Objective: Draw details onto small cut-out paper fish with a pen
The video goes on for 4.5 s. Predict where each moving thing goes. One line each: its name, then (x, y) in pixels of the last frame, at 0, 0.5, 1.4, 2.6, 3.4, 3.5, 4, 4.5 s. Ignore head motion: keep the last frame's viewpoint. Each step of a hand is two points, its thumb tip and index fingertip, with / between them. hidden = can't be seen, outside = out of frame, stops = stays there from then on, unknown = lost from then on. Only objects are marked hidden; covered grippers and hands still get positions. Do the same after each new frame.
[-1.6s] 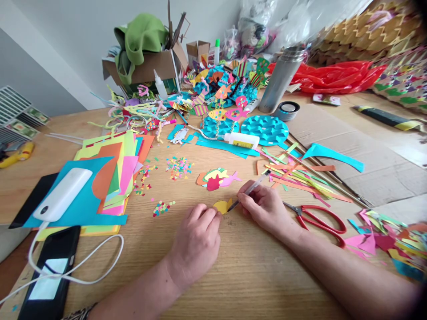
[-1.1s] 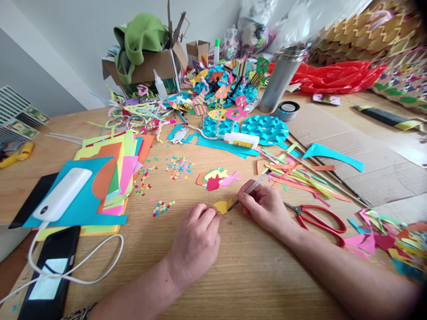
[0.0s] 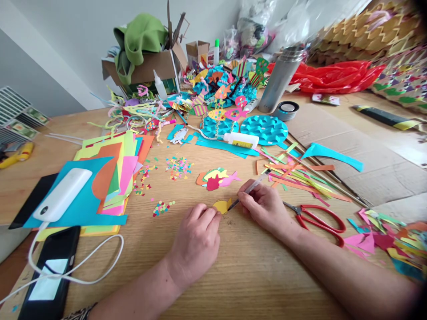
pen with translucent barrel: (249, 189) (249, 189) (249, 189) (252, 211) (262, 196) (267, 190) (267, 183) (242, 183)
left hand: (213, 225)/(224, 220) (213, 225)/(224, 220) (213, 225)/(223, 219) (198, 210)/(209, 203) (213, 228)/(225, 216) (213, 229)/(225, 215) (212, 231)/(224, 210) (217, 233)/(226, 207)
right hand: (239, 195)/(241, 200) (239, 194)/(241, 199) (239, 194)/(241, 199) (239, 205)/(227, 202) (245, 191)/(236, 181) (249, 185)/(240, 175) (255, 178)/(243, 178) (221, 184)/(225, 187)

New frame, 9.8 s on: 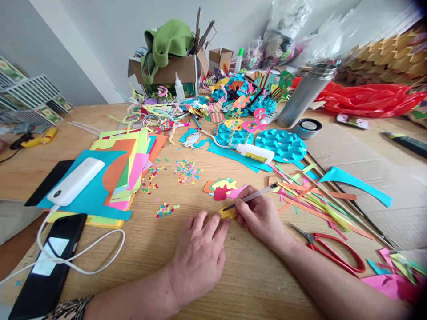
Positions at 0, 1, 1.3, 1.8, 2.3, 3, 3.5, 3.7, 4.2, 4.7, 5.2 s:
left hand: (219, 242)/(231, 220) (220, 243)/(232, 220) (220, 242)/(231, 220) (219, 241)/(232, 219) (212, 244)/(224, 238) stops

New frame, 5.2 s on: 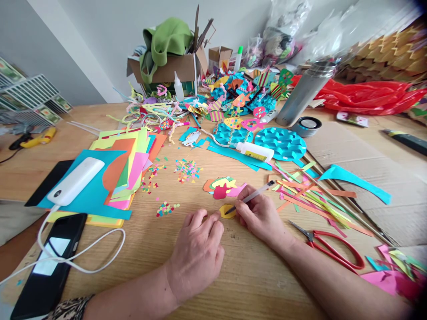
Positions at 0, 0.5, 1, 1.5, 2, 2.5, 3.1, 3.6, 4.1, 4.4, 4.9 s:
pen with translucent barrel: (250, 197) (249, 197) (249, 198) (264, 197) (264, 198) (252, 198) (253, 196) (258, 196) (259, 193) (256, 196) (246, 194)
left hand: (212, 239)/(223, 237) (212, 238)/(223, 237) (212, 239)/(223, 238) (211, 238)/(223, 235) (212, 235)/(228, 225) (212, 241)/(230, 223) (229, 241)/(233, 217) (228, 240)/(231, 221) (220, 241)/(230, 223) stops
right hand: (234, 202)/(240, 208) (234, 204)/(241, 208) (234, 204)/(241, 210) (243, 197)/(248, 204) (242, 196)/(247, 203) (235, 202)/(239, 208) (234, 198)/(239, 202) (237, 196)/(244, 203) (236, 197)/(243, 203) (235, 198)/(242, 202) (230, 198)/(235, 203)

